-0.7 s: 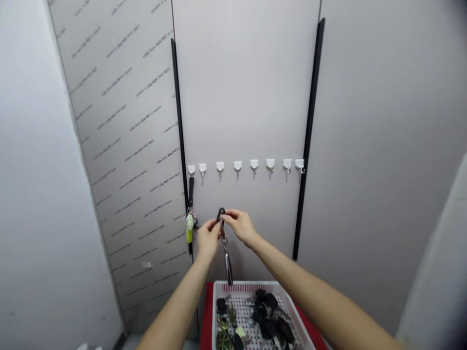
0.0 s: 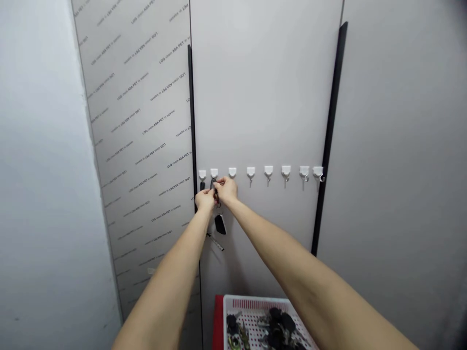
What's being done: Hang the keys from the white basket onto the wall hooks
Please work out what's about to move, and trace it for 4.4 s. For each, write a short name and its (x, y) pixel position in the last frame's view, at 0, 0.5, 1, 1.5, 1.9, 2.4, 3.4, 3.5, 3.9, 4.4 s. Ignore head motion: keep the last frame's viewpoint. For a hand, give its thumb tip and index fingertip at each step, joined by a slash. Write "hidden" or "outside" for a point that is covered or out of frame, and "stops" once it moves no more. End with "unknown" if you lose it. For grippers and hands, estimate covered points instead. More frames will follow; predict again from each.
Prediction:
key bunch with silver clip: hidden hidden hidden hidden (259, 307) (243, 243) (232, 204) stops
left hand: (214, 189)/(213, 188) (227, 260)/(227, 252) (261, 338)/(266, 321) (262, 336)/(265, 331) (264, 292)/(266, 289) (238, 236)/(239, 230) (239, 253)/(241, 241) (246, 283)/(248, 270) (262, 339)/(265, 322) (257, 338)/(261, 336)
right hand: (215, 184)/(216, 184) (253, 257)/(250, 254) (287, 333)/(283, 337) (286, 328)/(283, 335) (268, 305)/(261, 302) (246, 231)/(246, 234) (251, 234)/(248, 232) (263, 269)/(258, 267) (287, 331)/(278, 321) (290, 338)/(279, 337)

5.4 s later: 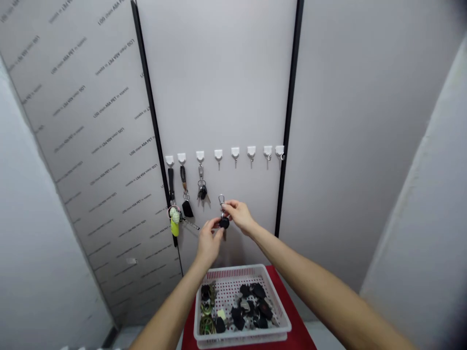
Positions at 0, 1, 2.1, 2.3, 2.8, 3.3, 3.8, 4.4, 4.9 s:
silver clip with round dark-headed key: (223, 218) (221, 185) stops
bunch of black-headed keys: hidden hidden hidden hidden (236, 293) (235, 271) (234, 251) (237, 181) (235, 170)
left hand: (222, 229)/(222, 219) (217, 225)/(216, 214) (231, 301)/(237, 300) (238, 306)/(240, 301) (237, 296)/(237, 282) (232, 265)/(235, 266) (229, 245)/(233, 246) (235, 195)/(236, 181) (234, 182)/(234, 171)
right hand: (223, 206)/(222, 208) (229, 205)/(226, 202) (245, 314)/(239, 309) (247, 296)/(243, 300) (240, 295)/(235, 291) (244, 273)/(240, 272) (241, 246)/(238, 247) (240, 172)/(240, 173) (242, 162)/(238, 161)

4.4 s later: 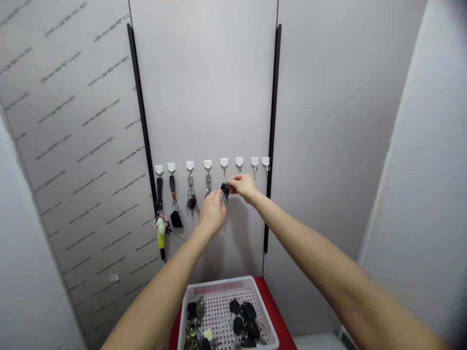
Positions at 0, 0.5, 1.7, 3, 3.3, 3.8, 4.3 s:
bunch of black-headed keys: (225, 191) (223, 180) stops
bunch of black-headed keys: hidden hidden (244, 307) (240, 181) stops
bunch of small black-headed keys: hidden hidden hidden hidden (241, 323) (237, 330) (242, 292)
left hand: (222, 205)/(223, 191) (222, 192)/(222, 181) (232, 315)/(232, 299) (239, 194)/(234, 184) (232, 259)/(231, 247) (228, 337)/(233, 324) (240, 301)/(244, 292)
right hand: (227, 182)/(227, 183) (230, 173)/(226, 172) (240, 293)/(240, 301) (245, 173)/(242, 172) (246, 223)/(240, 218) (249, 334)/(241, 336) (241, 280)/(240, 282)

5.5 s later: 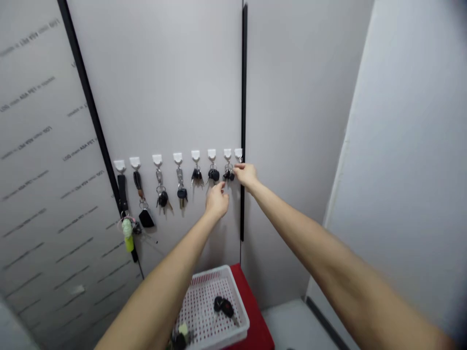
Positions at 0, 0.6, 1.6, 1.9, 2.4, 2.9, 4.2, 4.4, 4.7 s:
key bunch with neon tag and black strap: (127, 227) (127, 227) (127, 227) (127, 227) (127, 227) (127, 227) (134, 218) (163, 297) (184, 294)
black car fob with leather loop: (143, 205) (143, 205) (143, 205) (143, 205) (143, 205) (143, 205) (143, 214) (171, 279) (207, 308)
key bunch with silver clip: (162, 193) (162, 193) (162, 193) (162, 193) (162, 193) (162, 193) (169, 216) (192, 260) (220, 286)
bunch of black-headed keys: (223, 306) (220, 306) (243, 172) (240, 167) (239, 172) stops
left hand: (226, 194)/(226, 182) (206, 308)/(212, 299) (240, 183)/(244, 174) (239, 178)/(242, 170) (204, 230)/(200, 218) (166, 211)/(137, 181) (131, 196)/(138, 189) (164, 255)/(170, 244) (181, 221)/(177, 211)
right hand: (235, 170)/(234, 167) (222, 301)/(220, 303) (247, 163)/(246, 165) (243, 160)/(242, 161) (225, 216)/(221, 205) (170, 211)/(187, 174) (152, 203)/(157, 210) (178, 250)/(179, 257) (197, 202)/(197, 194)

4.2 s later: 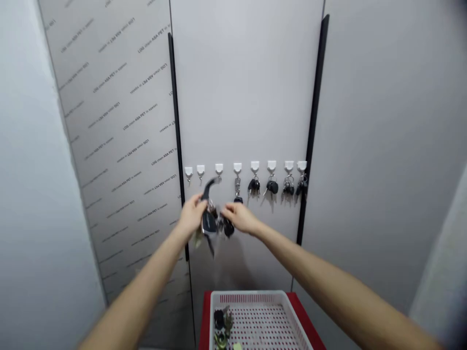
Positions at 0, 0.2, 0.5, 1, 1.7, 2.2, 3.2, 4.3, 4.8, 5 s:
key bunch with neon tag and black strap: (202, 222) (221, 308) (235, 316) stops
black car fob with leather loop: (209, 220) (227, 292) (268, 344) stops
key bunch with silver clip: (228, 225) (244, 276) (275, 318) stops
silver clip with round dark-headed key: (238, 195) (238, 195) (238, 195) (237, 162) (237, 190) (233, 189) (225, 185) (264, 255) hidden hidden
bunch of black-headed keys: (254, 187) (254, 187) (254, 187) (254, 162) (245, 195) hidden hidden hidden hidden hidden
bunch of black-headed keys: (271, 188) (271, 188) (271, 188) (271, 188) (271, 188) (271, 188) (275, 185) (269, 231) hidden hidden
left hand: (207, 202)/(210, 196) (228, 264)/(231, 254) (242, 232)/(235, 222) (240, 160)/(243, 162) (245, 183)/(242, 183) unknown
right hand: (221, 211)/(225, 218) (239, 263)/(239, 270) (260, 216)/(258, 208) (259, 163)/(255, 163) (252, 190)/(247, 190) (270, 248)/(264, 244) (282, 177)/(286, 179) (271, 224)/(267, 229) (305, 198)/(301, 195) (304, 189)/(302, 188)

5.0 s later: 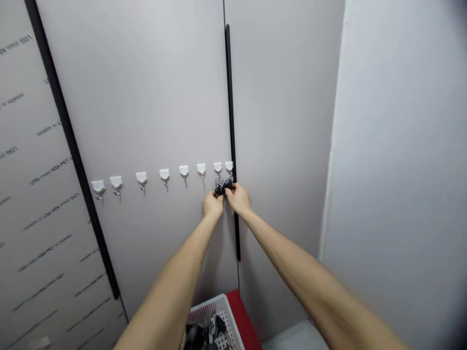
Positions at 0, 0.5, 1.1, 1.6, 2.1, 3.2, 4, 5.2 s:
key bunch with neon tag and black strap: (174, 345) (174, 345) (174, 345) (174, 345) (174, 345) (174, 345) (179, 337) (135, 295)
bunch of small black-headed keys: (219, 189) (223, 183) (215, 193) (221, 179) (214, 274) hidden hidden hidden
bunch of black-headed keys: (229, 186) (226, 171) (220, 181) (228, 175) (214, 250) hidden hidden hidden
left hand: (220, 196)/(219, 196) (220, 179)/(221, 184) (216, 189)/(218, 195) (218, 167)/(222, 170) (207, 254)/(208, 264) (139, 263)/(147, 300) outside/(165, 339) (122, 268)/(127, 258)
right hand: (228, 188)/(229, 188) (225, 170)/(223, 174) (221, 182)/(217, 182) (229, 169)/(228, 171) (211, 245)/(212, 252) (173, 252)/(172, 287) (179, 315)/(174, 297) (112, 249)/(116, 234)

